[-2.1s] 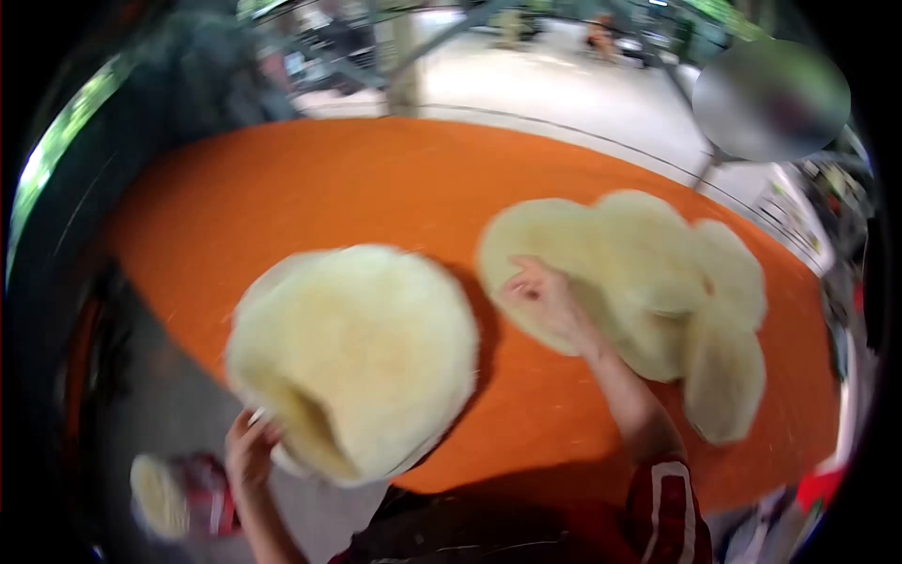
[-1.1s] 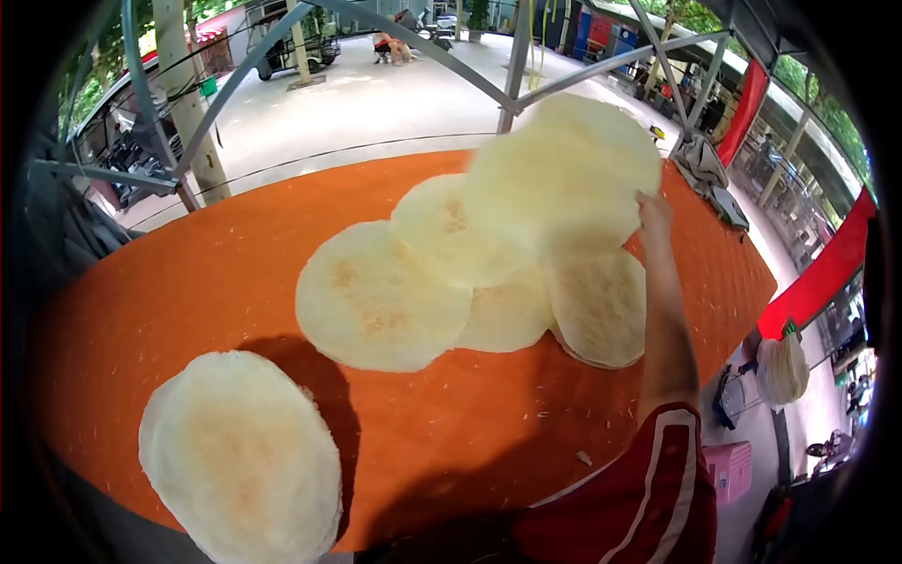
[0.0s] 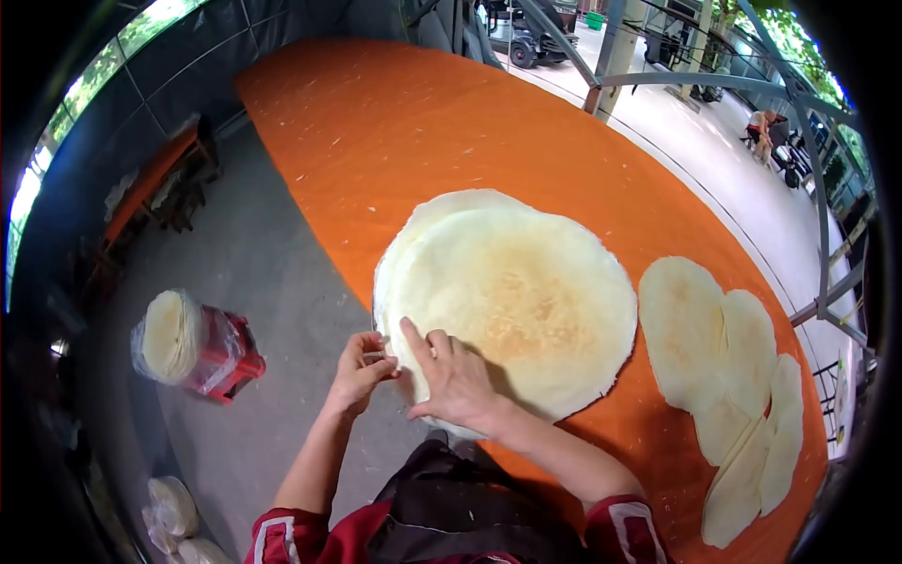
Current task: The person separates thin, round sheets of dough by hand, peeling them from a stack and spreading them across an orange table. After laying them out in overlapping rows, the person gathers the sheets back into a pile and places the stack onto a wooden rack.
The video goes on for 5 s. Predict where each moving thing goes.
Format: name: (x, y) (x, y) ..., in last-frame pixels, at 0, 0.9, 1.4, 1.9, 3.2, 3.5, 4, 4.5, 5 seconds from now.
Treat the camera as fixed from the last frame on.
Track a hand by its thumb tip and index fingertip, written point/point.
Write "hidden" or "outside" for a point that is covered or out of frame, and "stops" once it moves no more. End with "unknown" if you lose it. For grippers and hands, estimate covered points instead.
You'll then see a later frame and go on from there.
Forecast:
thin round dough sheet: (507, 319) (681, 350) (682, 482) (685, 486) (770, 530) hidden (718, 556) (708, 546) (708, 546)
thin round dough sheet: hidden (678, 354) (675, 485) (681, 488) (673, 481) (671, 482) (663, 481) stops
left hand: (392, 362)/(383, 338) (422, 356)/(423, 336) (528, 460)/(554, 423) (658, 487)/(661, 478) (634, 459)/(637, 455) (626, 461)/(629, 458) (600, 443)/(606, 417) (413, 379)/(391, 353) (423, 368)/(407, 334)
right hand: (421, 411)/(414, 325) (733, 443)/(729, 436) (614, 502)/(654, 487) (640, 517)/(655, 496) unknown

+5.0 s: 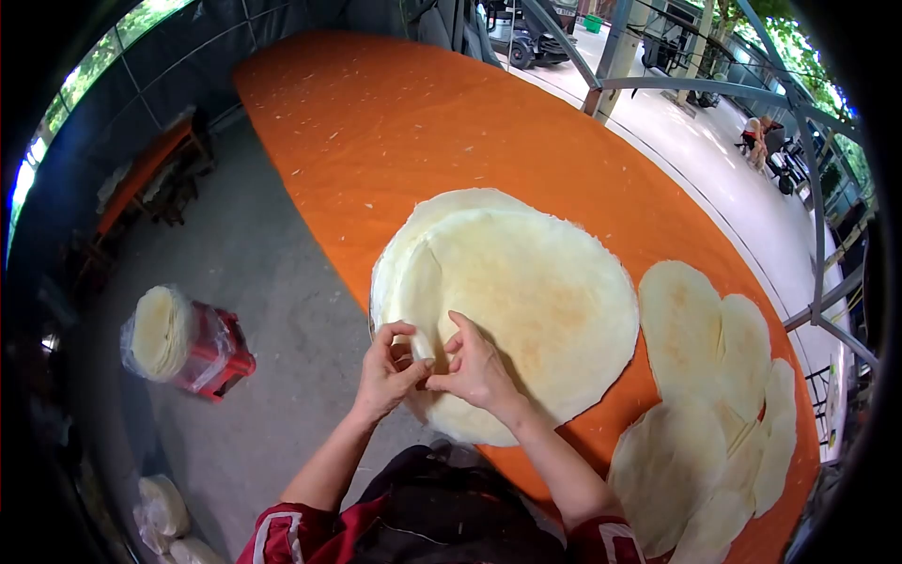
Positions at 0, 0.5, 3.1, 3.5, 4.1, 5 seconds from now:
thin round dough sheet: (514, 324) (523, 326) (746, 536) stops
left hand: (430, 365)/(413, 329) (453, 367)/(425, 293) unknown
right hand: (427, 385)/(456, 317) (442, 339)/(468, 301) unknown

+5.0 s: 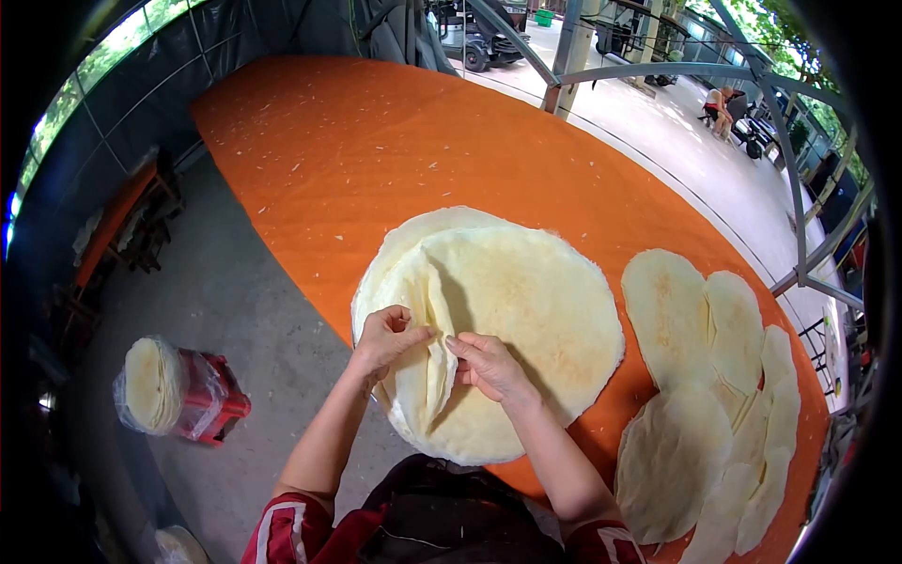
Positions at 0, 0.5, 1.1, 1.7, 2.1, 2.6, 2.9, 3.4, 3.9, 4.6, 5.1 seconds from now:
thin round dough sheet: (510, 343) (483, 337) (742, 234) (690, 259) stops
thin round dough sheet: hidden hidden (504, 332) (507, 331) (494, 332) (605, 290) (764, 275) (740, 296) stops
thin round dough sheet: hidden hidden hidden hidden hidden hidden (495, 324) (500, 327) (503, 333) (457, 357) (603, 455)
left hand: (429, 329)/(420, 327) (394, 318)/(403, 320) (393, 317)/(401, 316) (429, 345)/(432, 308) (395, 321)/(416, 323) (400, 337)/(403, 328) (386, 333)/(372, 328) (404, 330)/(390, 323) (402, 337)/(420, 324) (379, 344)/(368, 345) unknown
right hand: (450, 339)/(442, 349) (567, 314)/(558, 300) (792, 241)/(790, 239) (452, 367)/(489, 290) (435, 360)/(462, 307) (714, 240)/(701, 230) (824, 254)/(821, 245) (724, 297)/(724, 292) (412, 388)/(450, 327) (465, 361)/(464, 352) unknown

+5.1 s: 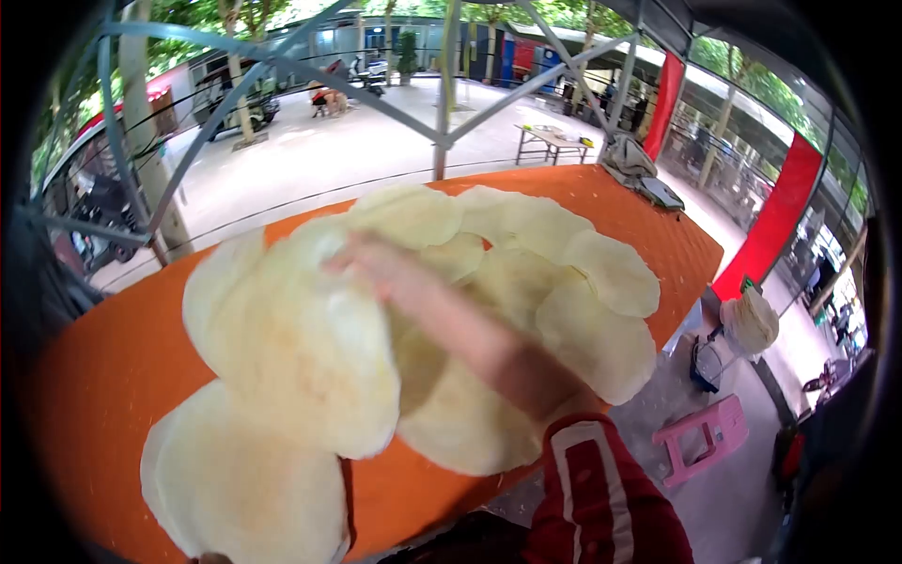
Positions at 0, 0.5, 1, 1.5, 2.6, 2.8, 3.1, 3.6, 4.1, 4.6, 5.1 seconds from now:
thin round dough sheet: (419, 456) (563, 364) (646, 290) stops
thin round dough sheet: (249, 485) (249, 485) (249, 485) (266, 494) (262, 492) (263, 496) (204, 333) (259, 273) stops
thin round dough sheet: hidden hidden hidden hidden hidden hidden (241, 504) (230, 487) (212, 353) (333, 225) (341, 228)

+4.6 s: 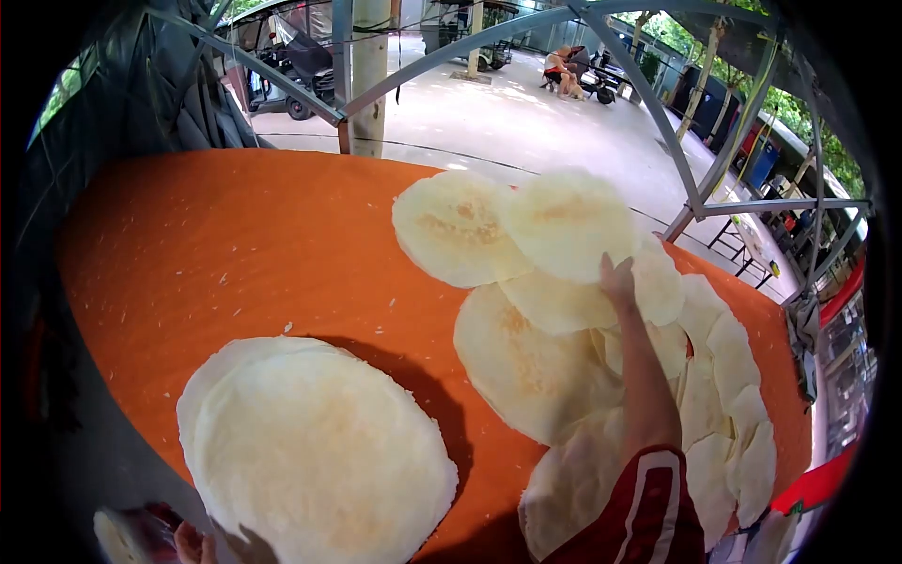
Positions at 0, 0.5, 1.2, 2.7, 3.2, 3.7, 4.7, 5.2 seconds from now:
thin round dough sheet: (323, 460) (336, 466) (336, 464) hidden (758, 346) stops
thin round dough sheet: hidden hidden hidden (344, 440) (345, 462) (329, 475) (334, 461) (623, 264)
left hand: (211, 536)/(189, 523) (242, 561)/(220, 538) outside/(216, 533) unknown
right hand: (601, 258)/(612, 260) (345, 510)/(322, 465) outside/(247, 519) unknown

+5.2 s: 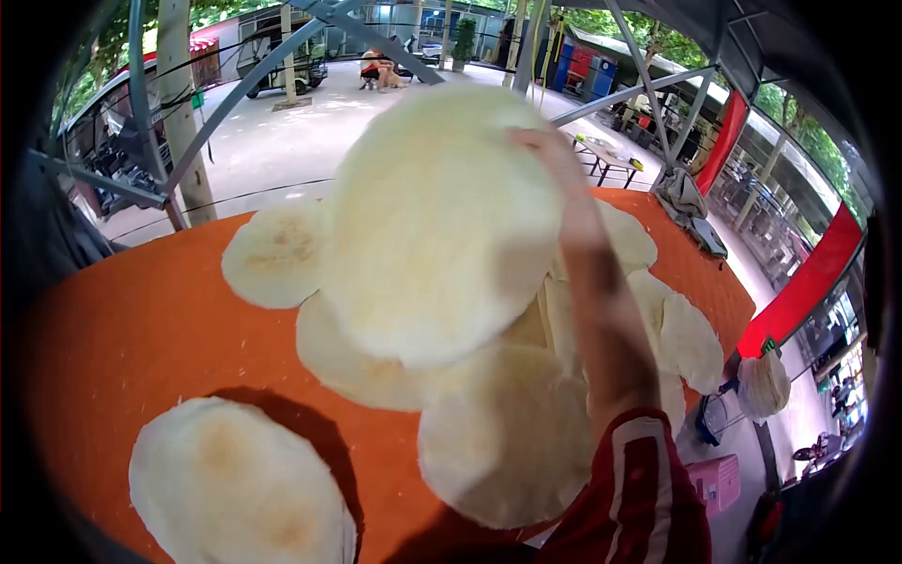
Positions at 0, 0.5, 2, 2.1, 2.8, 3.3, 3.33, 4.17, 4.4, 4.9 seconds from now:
stack of round dough sheets: (241, 489) (241, 489) (241, 489) (241, 489) (241, 489) (248, 510) (247, 511) (181, 542) (175, 549) outside
thin round dough sheet: (441, 223) (531, 202) (531, 202) (531, 202) (531, 202) (531, 202) (531, 202) hidden hidden hidden
thin round dough sheet: (244, 489) (250, 483) (674, 296) (674, 296) hidden hidden hidden hidden hidden hidden
thin round dough sheet: hidden hidden (264, 489) (256, 468) (225, 251) (327, 338) stops
thin round dough sheet: hidden hidden hidden hidden (253, 519) (254, 519) (253, 519) (191, 544) (191, 544) (183, 558)
left hand: outside outside/(194, 547) unknown
right hand: (477, 150)/(467, 140) (409, 326)/(409, 319) unknown

